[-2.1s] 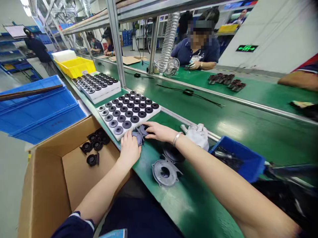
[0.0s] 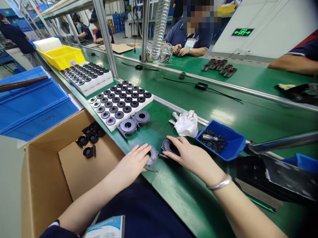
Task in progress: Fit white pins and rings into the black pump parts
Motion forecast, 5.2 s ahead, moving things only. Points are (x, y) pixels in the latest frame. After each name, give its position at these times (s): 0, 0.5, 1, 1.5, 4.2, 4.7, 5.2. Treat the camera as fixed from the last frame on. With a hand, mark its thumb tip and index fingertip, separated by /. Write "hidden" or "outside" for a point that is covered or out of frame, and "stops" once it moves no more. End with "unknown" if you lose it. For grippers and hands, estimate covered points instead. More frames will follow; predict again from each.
black pump housing: (151, 157) (143, 140) (140, 138) (141, 136) (143, 132) stops
black pump housing: (170, 147) (156, 130) (152, 128) (150, 123) (155, 121) stops
pair of black pump housings: (86, 147) (86, 147) (86, 147) (86, 147) (81, 141) (81, 141) (83, 148)
left hand: (146, 167)/(151, 158) (146, 156)/(145, 145) (142, 153)/(139, 136) (146, 148)/(141, 134) (82, 149)/(82, 146) (83, 150)/(84, 145) (88, 154)/(87, 147)
right hand: (164, 153)/(169, 137) (150, 126)/(164, 126) (146, 123)/(157, 122) (143, 119)/(143, 113) unknown

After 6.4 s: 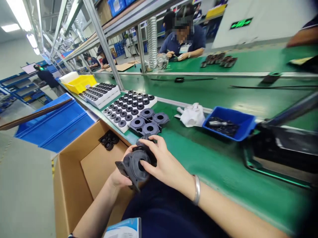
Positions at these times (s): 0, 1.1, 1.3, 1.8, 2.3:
pair of black pump housings: (138, 164) (170, 134) (170, 132) (167, 129) (166, 131)
left hand: (132, 185)/(136, 147) (165, 150)/(154, 127) (158, 145)/(148, 124) (152, 140)/(143, 122) (153, 141)/(145, 121)
right hand: (145, 162)/(140, 142) (167, 133)/(169, 123) (167, 135)/(167, 126) (164, 122)/(163, 113) (150, 116)/(149, 113)

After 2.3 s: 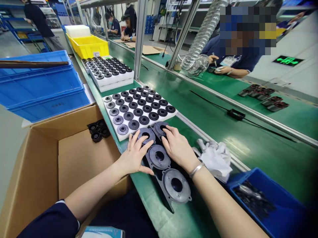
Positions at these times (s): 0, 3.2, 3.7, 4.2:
bunch of four black pump housings: (99, 130) (96, 149) (109, 168) outside
left hand: (154, 176)/(153, 141) (100, 147)/(99, 146) unknown
right hand: (162, 137)/(162, 129) (138, 210)/(129, 202) (135, 219)/(125, 211) unknown

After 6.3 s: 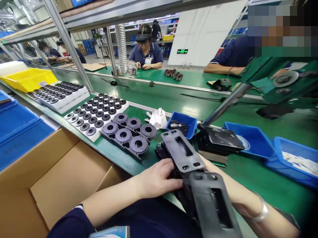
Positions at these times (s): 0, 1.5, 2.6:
bunch of four black pump housings: (191, 178) (173, 155) (174, 154)
left hand: (186, 184)/(187, 165) (162, 181)/(167, 151) (163, 177)/(167, 146)
right hand: (185, 176)/(173, 145) (182, 166)/(176, 146) (179, 162)/(171, 145)

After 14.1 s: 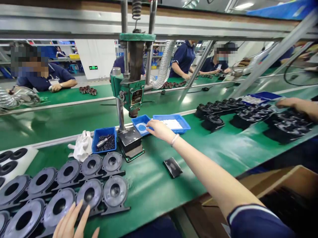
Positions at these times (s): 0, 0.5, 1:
bunch of white rings: (142, 128) (139, 127) (151, 121)
right hand: (146, 130)/(146, 128) (141, 132)/(142, 131) (148, 118)/(153, 122)

